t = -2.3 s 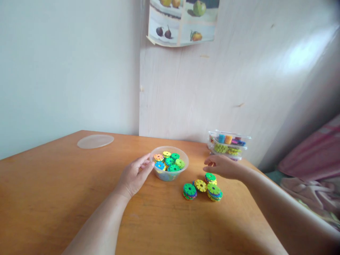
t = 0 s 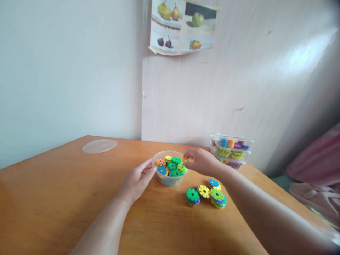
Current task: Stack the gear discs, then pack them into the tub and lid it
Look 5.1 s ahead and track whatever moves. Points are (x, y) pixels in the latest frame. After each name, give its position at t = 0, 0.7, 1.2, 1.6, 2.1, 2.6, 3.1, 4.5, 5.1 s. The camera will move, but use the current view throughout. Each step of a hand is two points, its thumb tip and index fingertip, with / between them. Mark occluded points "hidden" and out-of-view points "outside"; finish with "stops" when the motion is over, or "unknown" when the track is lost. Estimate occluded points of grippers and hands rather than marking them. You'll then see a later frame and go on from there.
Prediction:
yellow gear disc: (187, 159) (183, 167) stops
lime green gear disc: (217, 195) (216, 193) (209, 179) (179, 164) (176, 172) stops
purple gear disc: hidden hidden (218, 195) (218, 195) (218, 195) (217, 193) (175, 163) (164, 171) (164, 171)
green gear disc: (192, 195) (192, 195) (192, 195) (192, 195) (192, 195) (192, 195) (192, 195) (179, 155) (177, 159)
right hand: (185, 163)/(185, 159) (217, 200)/(213, 188) (211, 185)/(207, 177) (178, 170)/(178, 163) (211, 185)/(210, 181) (218, 195)/(215, 191) (173, 169)/(173, 163) (178, 159)/(183, 157) (202, 190)/(201, 185)

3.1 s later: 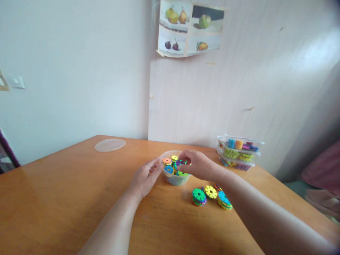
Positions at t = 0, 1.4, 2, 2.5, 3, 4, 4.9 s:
purple gear disc: (182, 162) (171, 169) stops
green gear disc: (199, 194) (185, 155) (183, 159) stops
light blue gear disc: hidden (198, 194) (198, 194) (198, 194) (201, 195) (169, 156) (176, 161)
left hand: (162, 166)/(162, 160) (162, 167)/(161, 159) (162, 166)/(159, 158) (170, 171)/(170, 168) (206, 206)/(209, 196) (172, 158)/(170, 154) (203, 202)/(205, 192)
right hand: (180, 168)/(180, 162) (184, 158)/(189, 157) (208, 189)/(208, 185) (229, 176)/(230, 182) stops

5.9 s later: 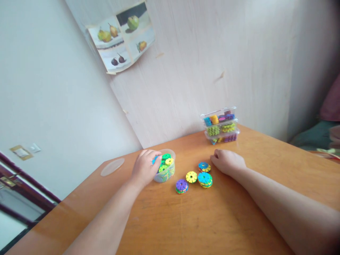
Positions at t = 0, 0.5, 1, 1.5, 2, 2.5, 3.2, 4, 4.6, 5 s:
purple gear disc: (181, 185) (181, 185) (181, 185) (181, 186) (181, 186) (180, 187) (179, 186) (167, 156) stops
blue gear disc: hidden hidden hidden hidden hidden hidden hidden (181, 186) (182, 186) (177, 178)
left hand: (161, 157)/(163, 156) (179, 187)/(182, 179) (181, 191)/(183, 180) (182, 192)/(184, 182) (182, 192)/(184, 181) (182, 193)/(184, 181) (180, 193)/(183, 177) (166, 153)/(165, 147) (184, 193)/(186, 182) (177, 183)/(180, 174)

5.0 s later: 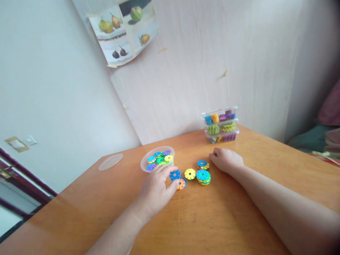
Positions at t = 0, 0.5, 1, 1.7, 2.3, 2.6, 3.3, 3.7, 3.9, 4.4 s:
blue gear disc: (175, 175) (158, 156) (159, 160) (159, 160) (159, 160) (159, 160) (159, 160) (159, 160) (159, 160) hidden
light orange gear disc: (181, 184) (181, 184) (180, 183) (153, 164) (153, 166) (153, 166) hidden hidden hidden hidden
blue gear disc: hidden hidden hidden (182, 183) (182, 184) (182, 183) (153, 166) stops
green gear disc: hidden hidden hidden hidden hidden hidden (181, 189) (180, 188) (180, 188) (160, 159)
left hand: (176, 180)/(178, 171) (159, 156)/(159, 152) (182, 189)/(185, 182) (154, 164)/(153, 160) (182, 189)/(184, 182) (181, 189)/(185, 182) (149, 165)/(150, 163) (182, 194)/(185, 185) (181, 194)/(184, 187) (160, 163)/(159, 156)

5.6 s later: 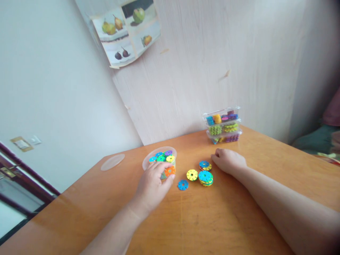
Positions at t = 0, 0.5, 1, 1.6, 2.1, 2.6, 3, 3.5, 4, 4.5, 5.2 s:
orange gear disc: (169, 171) (155, 168) (154, 166) stops
blue gear disc: (183, 185) (183, 185) (182, 186) (171, 173) (151, 157) stops
yellow gear disc: (192, 174) (192, 174) (192, 174) (192, 174) (192, 174) (192, 174) (192, 174) (192, 173) (157, 149) (158, 150) (160, 153)
green gear disc: hidden hidden hidden hidden hidden hidden hidden hidden (191, 175) (191, 175) (189, 166)
left hand: (172, 175)/(173, 168) (160, 170)/(162, 167) (183, 189)/(186, 184) (167, 172)/(168, 173) (147, 155)/(149, 157) (151, 155)/(154, 155) (193, 178)/(194, 168) (194, 179)/(197, 170) (160, 153)/(159, 149) (181, 160)/(183, 158) (193, 172)/(193, 163)

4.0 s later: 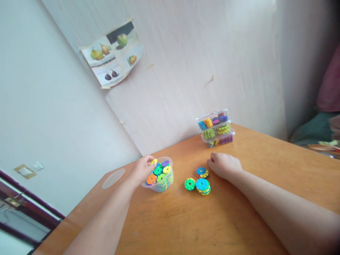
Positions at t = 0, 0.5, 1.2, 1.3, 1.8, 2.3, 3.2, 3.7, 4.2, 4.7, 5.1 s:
green gear disc: (190, 184) (190, 184) (185, 176) (180, 170) (164, 163) stops
blue gear disc: hidden hidden (191, 185) (191, 185) (191, 185) (190, 184) (168, 166) (150, 172) stops
yellow gear disc: hidden hidden hidden hidden hidden hidden (190, 184) (190, 184) (190, 184) (190, 183) (179, 171)
left hand: (157, 165)/(156, 161) (176, 171)/(179, 169) (189, 182)/(189, 173) (183, 176)/(183, 167) (164, 160)/(163, 156) (194, 192)/(196, 180) (167, 167)/(170, 165) (149, 173)/(153, 172) (170, 174)/(174, 171) (192, 188)/(195, 182) (178, 175)/(181, 169)

